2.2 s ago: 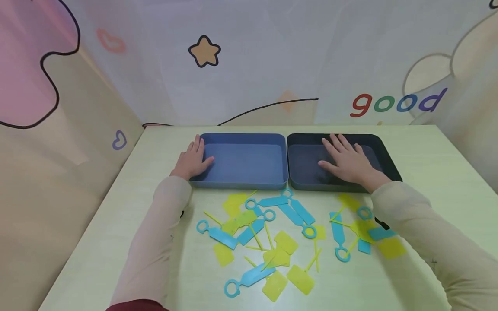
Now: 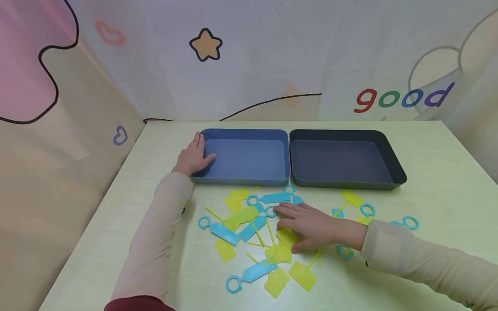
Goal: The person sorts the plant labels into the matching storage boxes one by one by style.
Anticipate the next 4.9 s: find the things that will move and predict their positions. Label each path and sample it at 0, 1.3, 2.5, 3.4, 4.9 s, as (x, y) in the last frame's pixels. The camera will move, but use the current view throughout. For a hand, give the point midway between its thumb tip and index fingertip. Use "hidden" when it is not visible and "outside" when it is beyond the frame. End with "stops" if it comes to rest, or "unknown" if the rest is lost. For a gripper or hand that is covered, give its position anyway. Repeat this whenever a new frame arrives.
yellow T-shaped plant label: (286, 238) (290, 206) (320, 159) stops
right hand: (285, 234) (288, 195) (324, 156) (329, 153) (270, 250)

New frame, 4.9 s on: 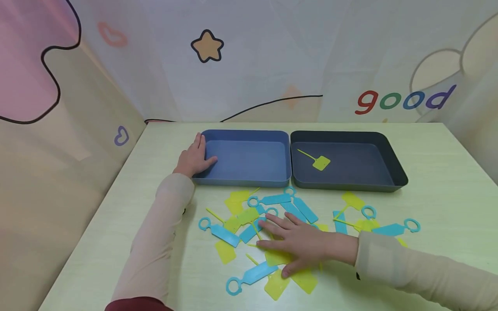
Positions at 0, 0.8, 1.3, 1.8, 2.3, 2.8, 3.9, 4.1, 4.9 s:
yellow T-shaped plant label: (273, 257) (275, 256) (277, 253) (283, 249) (288, 245) (292, 243) (328, 156) (333, 160) (337, 165)
right hand: (270, 252) (273, 249) (278, 247) (284, 243) (288, 242) (292, 233) (327, 156) (334, 159) (340, 164)

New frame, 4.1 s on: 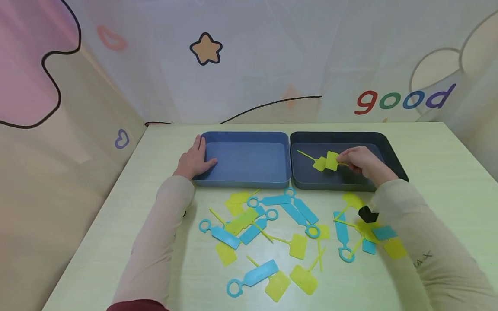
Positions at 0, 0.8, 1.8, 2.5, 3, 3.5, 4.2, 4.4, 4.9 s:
right hand: (334, 160) (340, 165) (338, 166) (312, 162) (288, 213) (290, 232) (298, 239) stops

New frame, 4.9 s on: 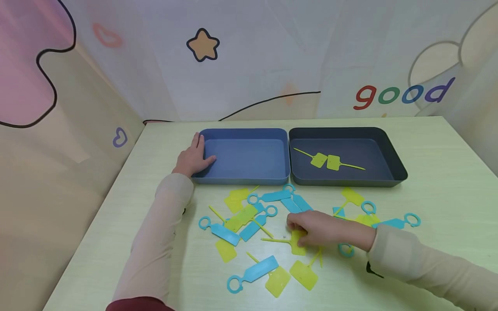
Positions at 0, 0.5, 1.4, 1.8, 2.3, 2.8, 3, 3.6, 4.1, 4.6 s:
yellow T-shaped plant label: (296, 242) (308, 239) (329, 159) (343, 158) (346, 162) (350, 163) stops
right hand: (295, 233) (307, 221) (331, 152) (345, 153) (349, 157) (354, 157) (354, 157) (353, 153) (318, 152) (283, 212)

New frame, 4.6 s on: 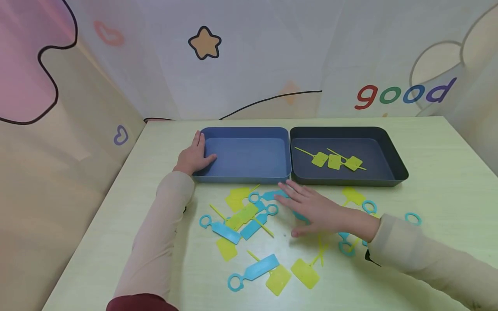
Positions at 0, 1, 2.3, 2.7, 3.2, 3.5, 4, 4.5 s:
yellow T-shaped plant label: (307, 272) (307, 272) (300, 263) (291, 201) (319, 138) (336, 140) (343, 150) (347, 153)
right hand: (284, 211) (296, 260) (297, 245) (294, 190) (323, 136) (340, 138) (346, 148) (350, 153)

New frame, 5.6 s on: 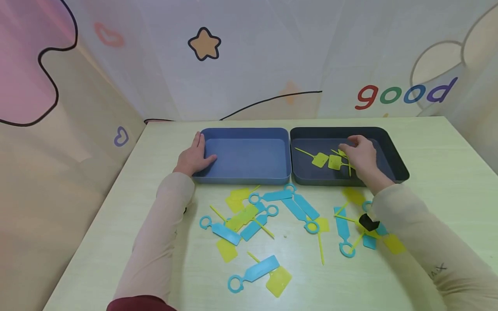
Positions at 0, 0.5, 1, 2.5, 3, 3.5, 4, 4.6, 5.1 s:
blue ring-top plant label: (297, 211) (297, 211) (297, 211) (291, 212) (290, 209) (292, 208) (273, 175) (254, 153) (249, 160)
right hand: (341, 142) (311, 160) (296, 207) (304, 214) (309, 209) (305, 200) (289, 169) (270, 153) (266, 160)

